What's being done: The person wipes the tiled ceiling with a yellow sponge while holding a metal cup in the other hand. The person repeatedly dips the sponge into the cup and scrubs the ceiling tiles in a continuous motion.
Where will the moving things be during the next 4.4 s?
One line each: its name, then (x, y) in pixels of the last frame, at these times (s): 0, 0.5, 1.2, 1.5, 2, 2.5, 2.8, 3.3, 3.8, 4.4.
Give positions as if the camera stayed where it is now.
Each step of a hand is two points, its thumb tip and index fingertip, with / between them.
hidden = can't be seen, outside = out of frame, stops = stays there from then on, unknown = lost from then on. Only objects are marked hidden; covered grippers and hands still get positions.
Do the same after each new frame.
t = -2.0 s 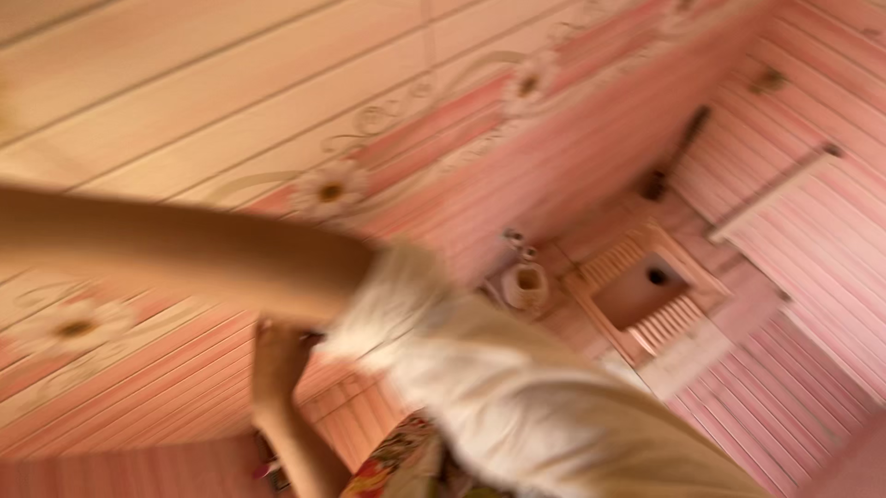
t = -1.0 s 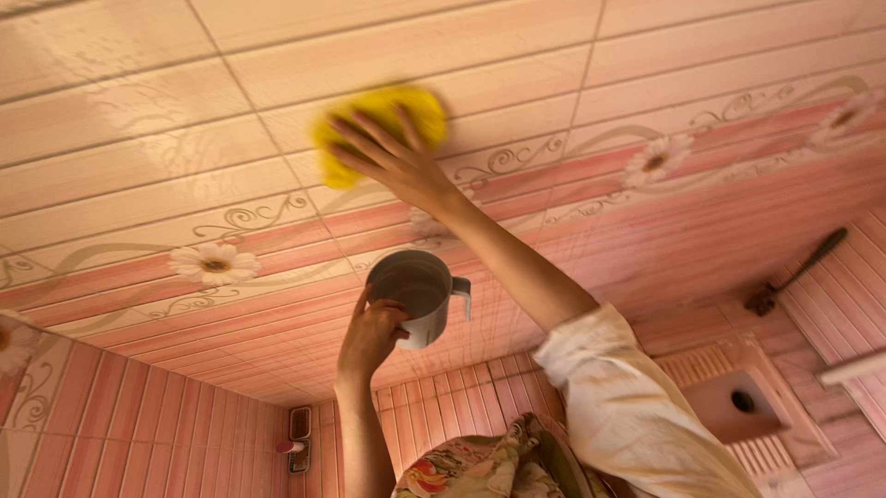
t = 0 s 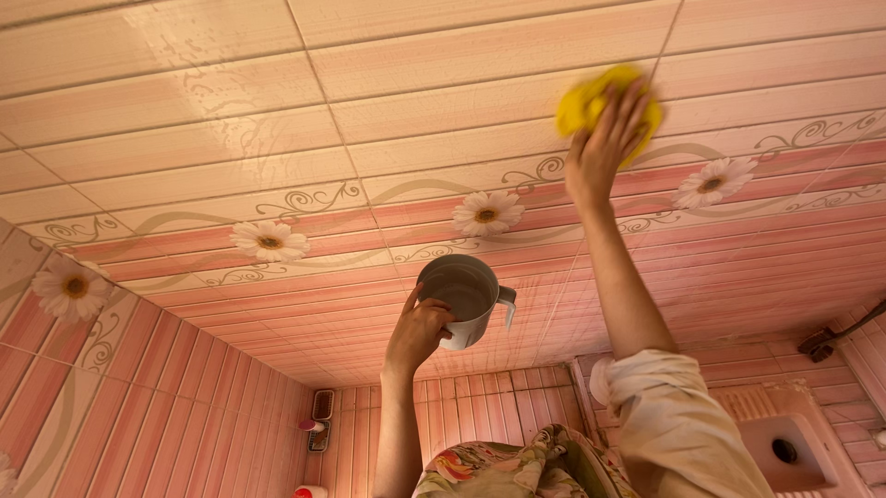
yellow sponge cloth: (608, 115) (555, 175) (531, 197) (571, 137) (476, 148) (337, 86) (388, 99) outside (615, 61) (722, 67)
gray cup with handle: (458, 299) (468, 296) (477, 289) (460, 288) (405, 281) (379, 288) (381, 289) (389, 281) (412, 283) (461, 290)
left hand: (449, 332)/(456, 325) (461, 336)/(462, 329) (489, 327)/(493, 315) (471, 326)/(475, 312) (416, 315)/(420, 299) (389, 321)/(393, 304) (389, 323)/(393, 304) (395, 315)/(400, 297) (416, 318)/(423, 300) (462, 326)/(469, 309)
right hand: (583, 127)/(616, 83) (532, 193)/(529, 160) (524, 217)/(499, 199) (548, 155)/(551, 121) (453, 164)/(439, 132) (326, 123)/(285, 69) (379, 121)/(354, 75) outside (595, 73)/(654, 43) (705, 74)/(764, 56)

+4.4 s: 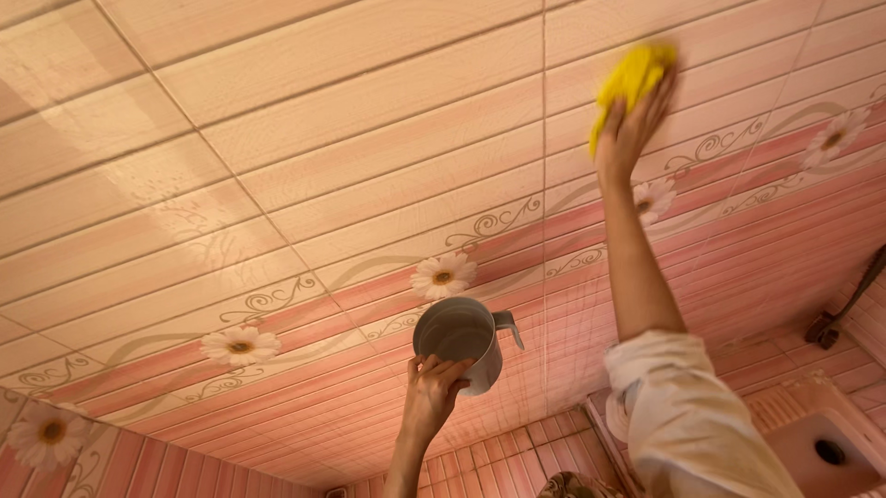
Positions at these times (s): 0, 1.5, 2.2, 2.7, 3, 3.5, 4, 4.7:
yellow sponge cloth: (633, 86) (568, 262) (528, 325) (558, 192) (585, 174) (584, 179) (548, 213) (545, 232)
gray cup with handle: (458, 343) (514, 361) (520, 367) (537, 287) (534, 288) (512, 309) (506, 320) (485, 342)
left hand: (468, 380)/(470, 361) (518, 397)/(530, 381) (530, 399)/(542, 385) (547, 320)/(552, 299) (546, 319)/(549, 301) (524, 337)/(529, 322) (517, 347)/(521, 331) (497, 369)/(501, 353)
right hand: (620, 94)/(665, 69) (568, 259)/(576, 243) (524, 369)/(532, 367) (565, 205)/(534, 202) (587, 192)/(572, 166) (581, 192)/(576, 163) (544, 221)/(528, 205) (541, 242)/(520, 228)

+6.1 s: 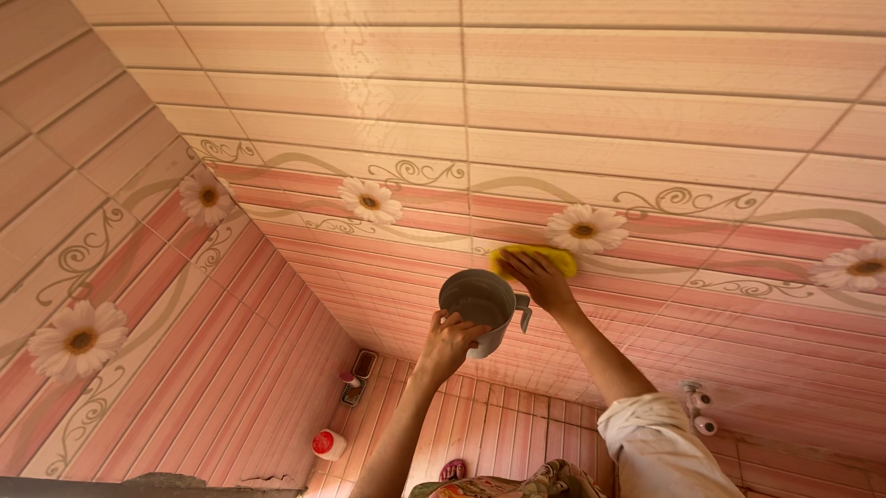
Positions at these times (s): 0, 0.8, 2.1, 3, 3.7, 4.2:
yellow sponge cloth: (534, 261) (467, 166) (601, 75) (488, 151) (638, 112) hidden
gray cup with handle: (478, 311) (411, 279) (467, 264) (475, 272) (511, 280) (538, 286)
left hand: (475, 341)/(486, 327) (407, 307)/(417, 296) (457, 294)/(470, 284) (467, 301)/(480, 291) (508, 310)/(519, 298) (536, 319)/(548, 306)
right hand: (524, 276)/(501, 258) (459, 176)/(436, 151) (575, 102)/(604, 58) (482, 158)/(458, 129) (608, 110)/(649, 74) unknown

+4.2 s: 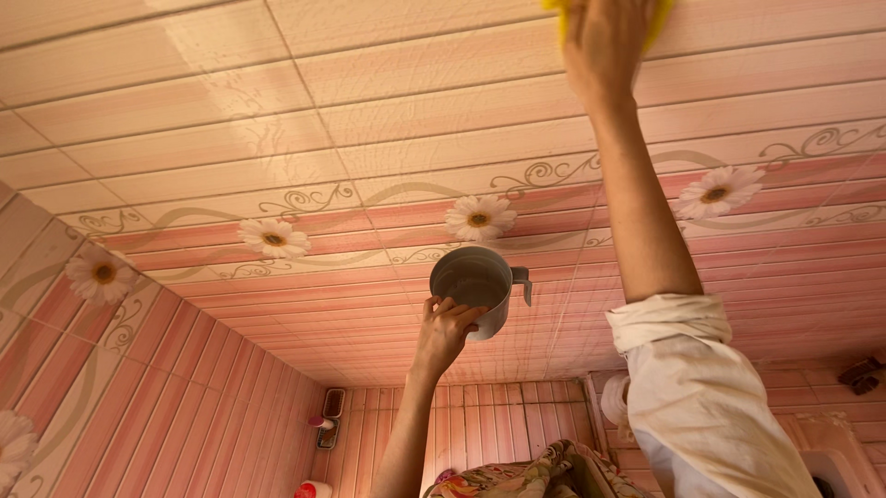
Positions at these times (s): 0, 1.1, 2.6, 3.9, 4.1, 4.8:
yellow sponge cloth: hidden (552, 149) (645, 179) (611, 142) (522, 187) (516, 242)
gray cup with handle: (471, 290) (500, 304) (496, 304) (491, 311) (480, 320) (473, 335)
left hand: (476, 323)/(484, 308) (508, 334)/(512, 317) (502, 334)/(507, 316) (497, 340)/(502, 324) (487, 346)/(493, 332) (480, 363)/(485, 345)

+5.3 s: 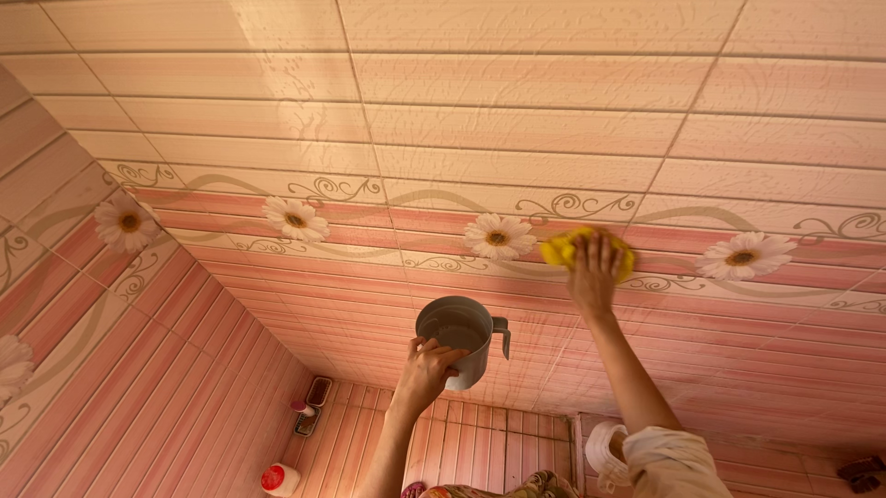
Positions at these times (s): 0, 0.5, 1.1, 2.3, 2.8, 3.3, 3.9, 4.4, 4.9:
yellow sponge cloth: (588, 253) (524, 292) (470, 282) (392, 128) (535, 67) (457, 62) (306, 42) (309, 25) (335, 178)
gray cup with handle: (454, 340) (441, 346) (410, 336) (384, 302) (383, 304) (384, 312) (328, 300) (299, 297) (291, 302)
left hand: (455, 367)/(464, 352) (446, 372)/(452, 356) (414, 367)/(420, 346) (388, 333)/(393, 314) (388, 330)/(394, 314) (390, 338)/(395, 320) (333, 328)/(338, 310) (299, 328)/(305, 309) (288, 334)/(295, 314)
right hand: (571, 264)/(575, 238) (518, 298)/(489, 283) (468, 290)/(441, 276) (403, 137)/(366, 103) (509, 89)/(526, 34) (449, 75)/(433, 27) (314, 58)/(273, 15) (303, 50)/outside (325, 184)/(297, 160)

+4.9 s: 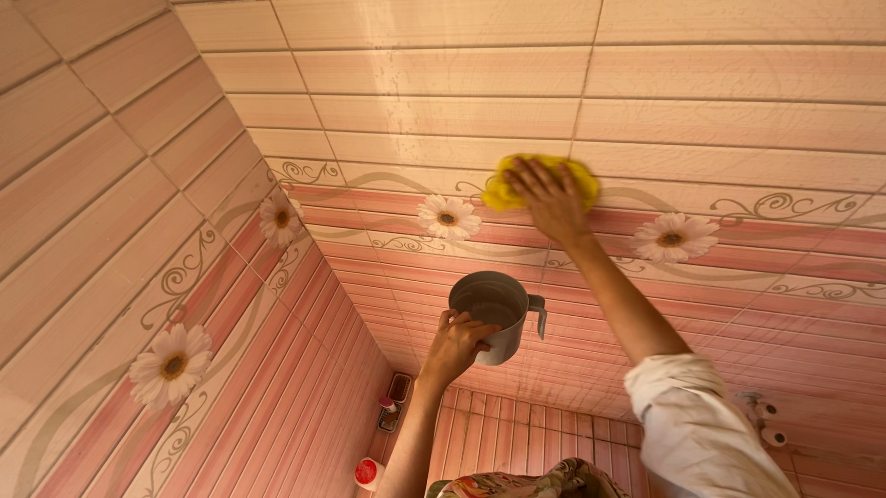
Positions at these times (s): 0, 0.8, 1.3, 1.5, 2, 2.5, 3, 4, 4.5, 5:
yellow sponge cloth: (541, 184) (553, 235) (509, 206) (509, 265) (604, 219) (600, 298) (619, 224) (666, 206) (679, 172) (877, 147)
gray cup with handle: (489, 315) (483, 321) (477, 322) (467, 328) (483, 326) (514, 331) (579, 319) (600, 321) (614, 318) (622, 314)
left hand: (488, 348)/(496, 328) (481, 353)/(490, 333) (475, 353)/(484, 334) (467, 354)/(476, 337) (481, 353)/(490, 337) (507, 360)/(519, 341) (573, 349)/(585, 332) (597, 352)/(610, 331) (611, 350)/(624, 328) (617, 345)/(631, 326)
right hand: (525, 190)/(503, 165) (546, 239)/(516, 219) (505, 215)/(476, 195) (509, 271)/(480, 256) (584, 230)/(585, 205) (595, 304)/(569, 285) (612, 233)/(608, 208) (651, 215)/(653, 185) (658, 180)/(681, 141) (847, 146)/outside

